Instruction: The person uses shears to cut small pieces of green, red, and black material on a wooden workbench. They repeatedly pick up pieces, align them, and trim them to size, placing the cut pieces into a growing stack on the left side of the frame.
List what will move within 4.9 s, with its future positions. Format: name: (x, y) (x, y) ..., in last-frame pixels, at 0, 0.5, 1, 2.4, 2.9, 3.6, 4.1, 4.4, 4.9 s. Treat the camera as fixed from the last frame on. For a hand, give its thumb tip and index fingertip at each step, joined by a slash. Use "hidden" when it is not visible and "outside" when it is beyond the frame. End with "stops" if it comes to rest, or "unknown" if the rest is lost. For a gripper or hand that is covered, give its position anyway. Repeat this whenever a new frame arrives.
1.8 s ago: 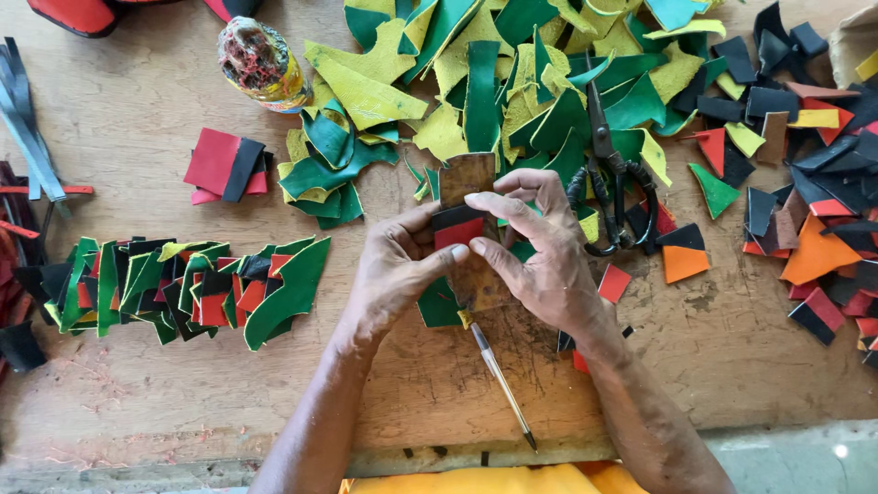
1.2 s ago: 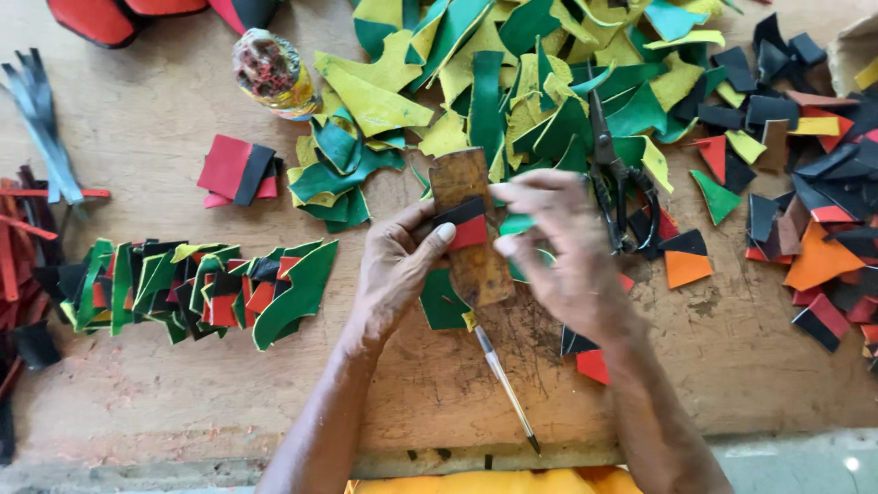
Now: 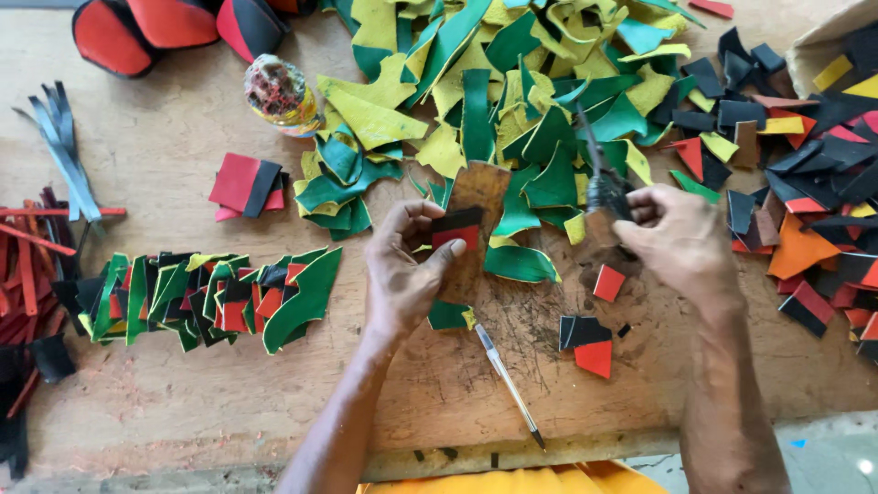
large black-handled shears: (602, 185) (619, 169) (573, 150) (568, 150) (571, 146) (533, 167) (554, 156) stops
brown rectangular template: (471, 226) (477, 236) (484, 234) (485, 237) (490, 235) (475, 253) (481, 241) stops
red and black leather piece: (457, 229) (465, 234) (470, 230) (475, 233) (460, 240) (464, 260) (472, 243) stops
left hand: (463, 244)/(441, 212) (472, 250)/(446, 209) (411, 209)/(426, 200) (454, 241)/(446, 228) (458, 253)/(446, 210) (467, 248)/(440, 218) (456, 246)/(448, 216) (448, 238)/(446, 220) (456, 245)/(446, 218)
right hand: (616, 225)/(622, 206) (548, 244)/(573, 215) (497, 229)/(529, 204) (496, 234)/(528, 205) (509, 225)/(529, 201) (487, 244)/(511, 219) stops

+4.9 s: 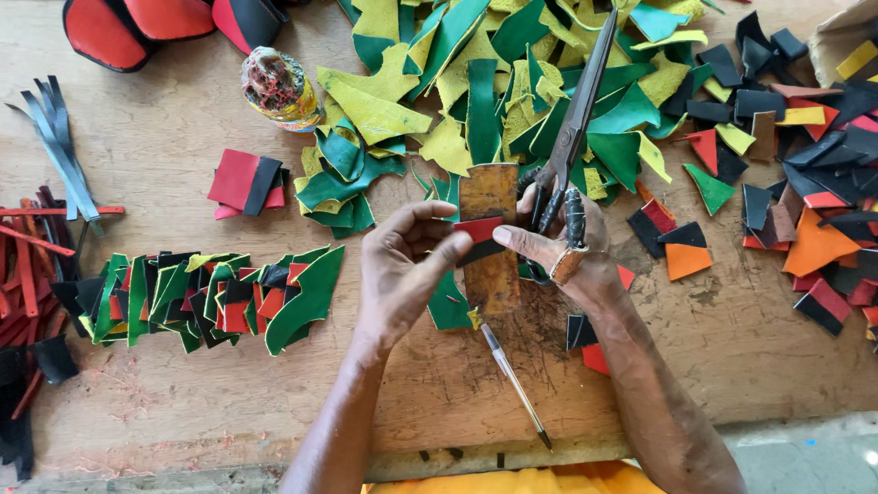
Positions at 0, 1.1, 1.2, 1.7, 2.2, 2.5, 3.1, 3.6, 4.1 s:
large black-handled shears: (569, 148) (594, 143) (593, 142) (582, 146) (592, 148) (591, 148) (593, 152) (594, 152) (587, 151)
red and black leather piece: (479, 239) (451, 228) (446, 228) (478, 231) stops
left hand: (464, 240)/(454, 211) (445, 234)/(425, 207) (442, 236)/(433, 205) (456, 233)/(452, 234) (447, 224)/(454, 212) (457, 235)/(455, 216) (417, 214)/(442, 209) (418, 214)/(445, 212) (444, 223)/(444, 211)
right hand: (499, 235)/(527, 212) (521, 221)/(544, 194) (522, 221)/(543, 194) (511, 226)/(536, 199) (509, 226)/(535, 198) (519, 209)/(536, 199) (506, 233)/(537, 202) stops

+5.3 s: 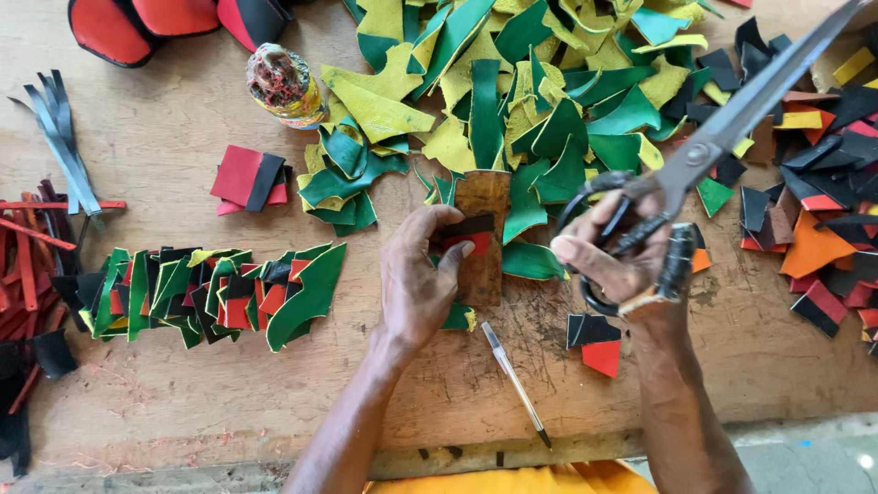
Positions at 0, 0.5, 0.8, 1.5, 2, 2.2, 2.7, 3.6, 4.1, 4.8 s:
large black-handled shears: (689, 165) (674, 195) (588, 238) (543, 255) (535, 248) stops
brown rectangular template: (480, 239) (492, 264) stops
red and black leather piece: (466, 235) (470, 231) (471, 195) (496, 167) (492, 170) (494, 170) (497, 170) (510, 185) stops
left hand: (469, 246)/(457, 218) (464, 246)/(450, 241) (466, 218)/(451, 192) (500, 176)/(490, 140) (508, 180)/(495, 143) (509, 182)/(494, 146) (511, 180)/(497, 145) (523, 199)/(512, 161) (527, 196)/(519, 159) (530, 198)/(522, 160)
right hand: (563, 241)/(598, 220) (572, 265)/(598, 260) (557, 293)/(558, 293) (514, 320)/(515, 298) (511, 312)/(522, 306) (513, 308)/(522, 307) (510, 298)/(522, 305) (513, 290)/(524, 297) (516, 303)/(526, 298) (512, 288)/(524, 295)

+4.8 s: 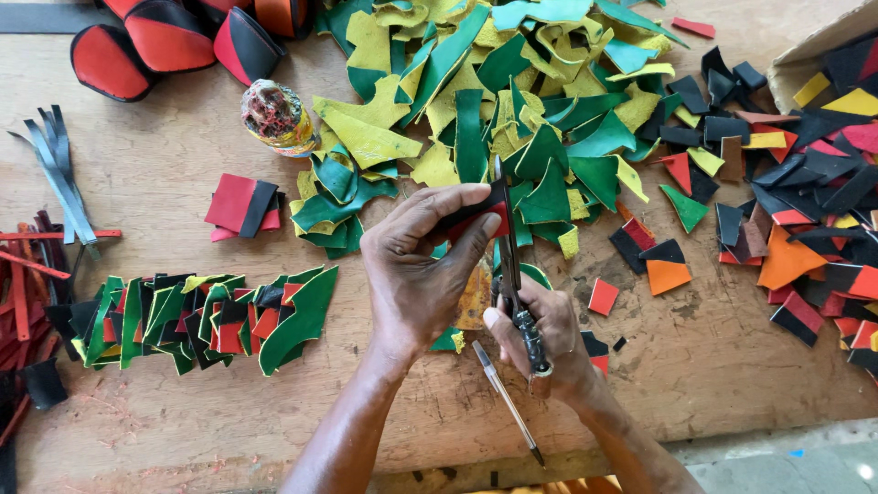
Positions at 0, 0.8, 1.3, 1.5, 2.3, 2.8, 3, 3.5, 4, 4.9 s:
large black-handled shears: (509, 268) (520, 269) (523, 269) (525, 266) (628, 234) (615, 230) stops
brown rectangular template: (473, 291) (473, 291) (473, 291) (473, 291) (482, 257) (494, 244) (490, 241) (477, 238) (480, 243) (471, 244)
red and black leather piece: (481, 211) (488, 211) (491, 214) (488, 216) (464, 260) (473, 254) (475, 247) (470, 247) (473, 251) (474, 255)
left hand: (495, 222)/(485, 189) (500, 221)/(493, 190) (502, 225)/(495, 193) (501, 226)/(495, 191) (473, 271)/(453, 228) (487, 263)/(470, 237) (484, 262)/(472, 226) (449, 253)/(454, 229) (456, 256)/(459, 234) (457, 260)/(461, 238)
right hand: (489, 311)/(502, 317) (500, 320)/(511, 315) (503, 312)/(514, 318) (516, 296)/(516, 310) (628, 279)/(660, 263) (539, 267)/(546, 237) (489, 251)/(485, 234) (484, 246)/(480, 230) (488, 249)/(488, 237) (491, 252)/(492, 243)

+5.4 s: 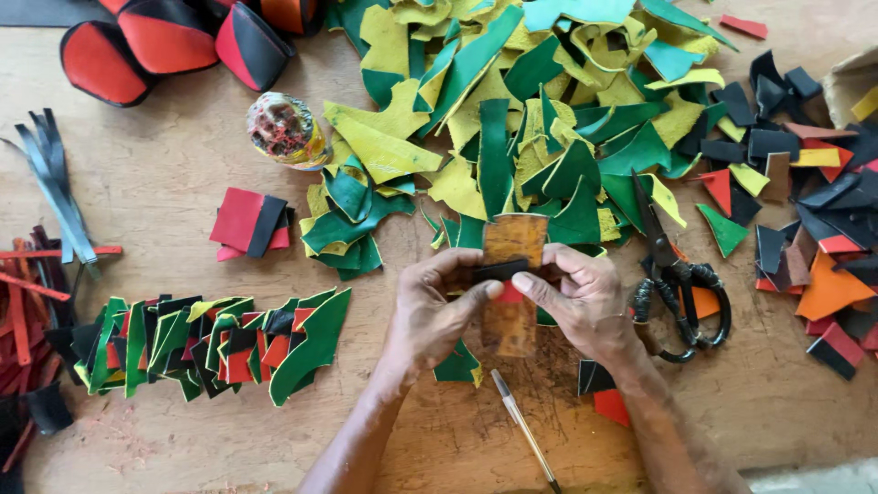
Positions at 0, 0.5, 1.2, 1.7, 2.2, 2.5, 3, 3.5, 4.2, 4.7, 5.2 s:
brown rectangular template: (512, 284) (488, 267) (479, 255) (474, 251) (469, 249) (472, 255) (456, 260) (474, 261) stops
red and black leather piece: (503, 280) (478, 263) (469, 251) (464, 247) (457, 247) (462, 251) (445, 256) (465, 259) stops
small green triangular leather piece: (550, 118) (550, 118) (550, 118) (528, 148) (501, 228) (491, 237) (483, 251) (492, 244) (498, 248) (499, 253) (502, 256)
green leather scrap with yellow edge: (569, 170) (569, 170) (606, 172) (559, 251) hidden hidden hidden hidden hidden hidden hidden
left hand: (498, 285)/(491, 261) (477, 268)/(469, 248) (467, 259)/(457, 235) (462, 254)/(451, 231) (457, 252)/(447, 231) (462, 256)/(452, 234) (467, 261)/(451, 238) (464, 258)/(469, 236) (468, 262)/(471, 247) stops
right hand: (522, 274)/(529, 269) (582, 127)/(592, 112) (625, 157)/(633, 154) (525, 163)/(544, 137) (519, 241)/(521, 227) (505, 247)/(509, 235) (506, 249)/(496, 236) (501, 257)/(502, 238) (506, 253)/(506, 240) (506, 252)/(504, 242) (537, 226)/(504, 240)

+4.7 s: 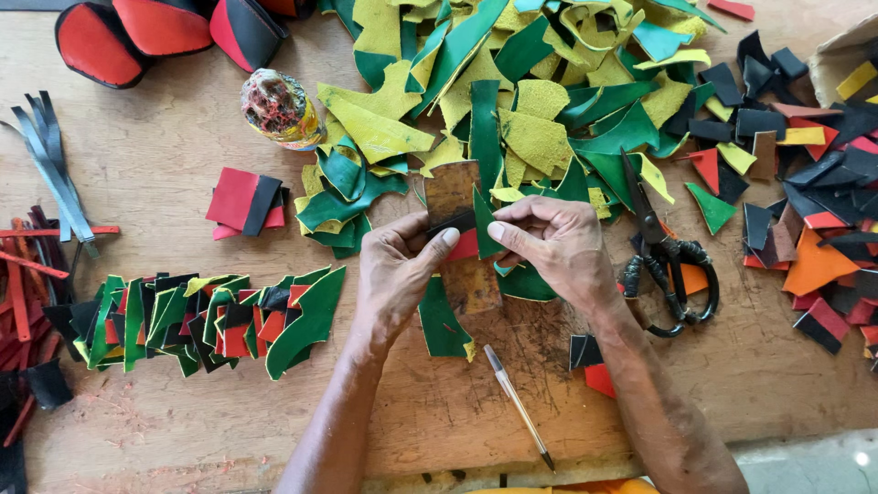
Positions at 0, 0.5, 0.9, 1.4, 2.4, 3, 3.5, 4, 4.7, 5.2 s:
brown rectangular template: (462, 237) (461, 238) (463, 240) (459, 237) (470, 237) (451, 245) (409, 209) (428, 223) stops
red and black leather piece: (456, 233) (454, 235) (456, 238) (454, 234) (461, 239) (442, 237) (404, 212) (423, 215) (431, 221) (424, 216)
small green triangular leather piece: (487, 228) (489, 230) (491, 231) (490, 230) (492, 226) (480, 239) (445, 208) (480, 211) (470, 234) (467, 215)
left hand: (455, 235)/(456, 226) (455, 236)/(455, 223) (459, 236)/(460, 218) (455, 234)/(456, 214) (396, 202)/(451, 219) (468, 243)/(456, 217) (432, 214)/(419, 190) (447, 223)/(434, 195) (455, 228)/(447, 202) (447, 223)/(440, 198)
right hand: (495, 228)/(493, 219) (524, 201)/(493, 217) (499, 225)/(491, 216) (513, 212)/(496, 209) (492, 229)/(499, 211) (502, 222)/(485, 219) (526, 185)/(490, 196) (483, 231)/(490, 211) (485, 224)/(487, 192) (488, 218)/(481, 210)

